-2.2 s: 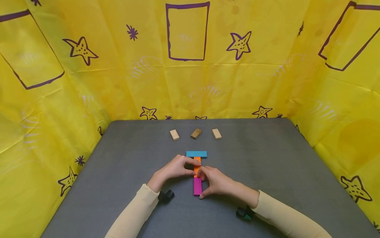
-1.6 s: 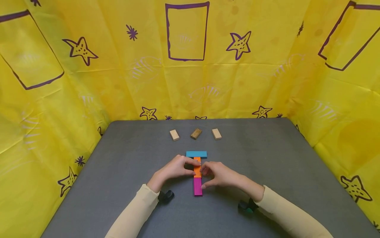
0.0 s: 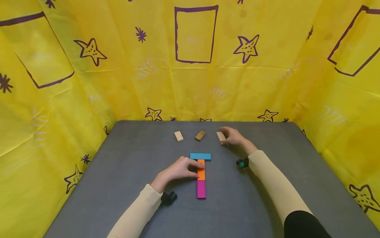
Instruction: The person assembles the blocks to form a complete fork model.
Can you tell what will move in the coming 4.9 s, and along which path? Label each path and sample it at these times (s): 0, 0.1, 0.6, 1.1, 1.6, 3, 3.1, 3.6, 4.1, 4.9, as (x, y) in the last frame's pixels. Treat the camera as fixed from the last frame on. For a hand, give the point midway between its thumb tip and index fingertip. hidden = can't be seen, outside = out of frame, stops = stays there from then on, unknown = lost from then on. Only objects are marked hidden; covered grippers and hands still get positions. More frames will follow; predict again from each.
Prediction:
light wooden block: (221, 136) (221, 136) (221, 137) (222, 136) (221, 136) (213, 145) (213, 145) (212, 145) (211, 147) (211, 148)
right hand: (219, 135) (219, 136) (219, 137) (219, 137) (218, 137) (211, 146) (211, 146) (210, 147) stops

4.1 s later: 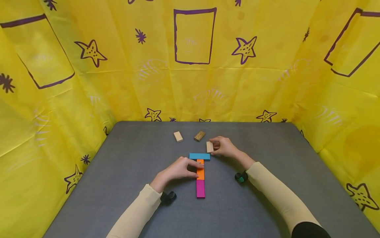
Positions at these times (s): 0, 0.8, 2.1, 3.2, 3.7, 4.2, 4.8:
right hand: (208, 148) (208, 150) (209, 149) (210, 150) (210, 150) (212, 143) (206, 135)

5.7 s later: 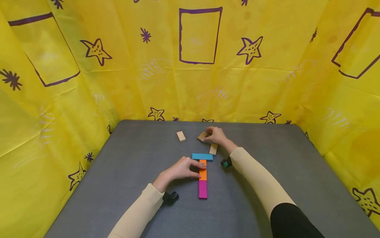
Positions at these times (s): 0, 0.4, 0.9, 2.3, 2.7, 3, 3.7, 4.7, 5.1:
dark brown wooden block: (202, 136) (202, 136) (202, 136) (203, 134) (203, 135) (203, 137) (203, 142) (204, 146) (203, 147)
right hand: (202, 135) (200, 136) (200, 136) (201, 134) (201, 136) (201, 137) (201, 142) (202, 148) (201, 148)

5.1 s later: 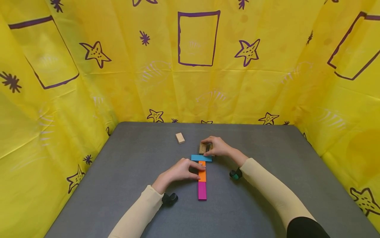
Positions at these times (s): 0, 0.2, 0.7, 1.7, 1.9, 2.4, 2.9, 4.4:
right hand: (200, 150) (200, 150) (200, 150) (200, 150) (200, 150) (200, 150) (199, 150) (208, 153)

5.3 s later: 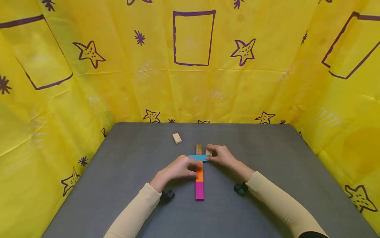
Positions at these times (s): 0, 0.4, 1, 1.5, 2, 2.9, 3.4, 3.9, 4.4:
light wooden block: (177, 138) (177, 138) (177, 137) (177, 137) (177, 138) (184, 140) (187, 144) (188, 147) (188, 148)
left hand: (198, 173) (186, 149) (177, 138) (175, 137) (175, 138) (181, 140) (184, 144) (185, 146) (186, 148)

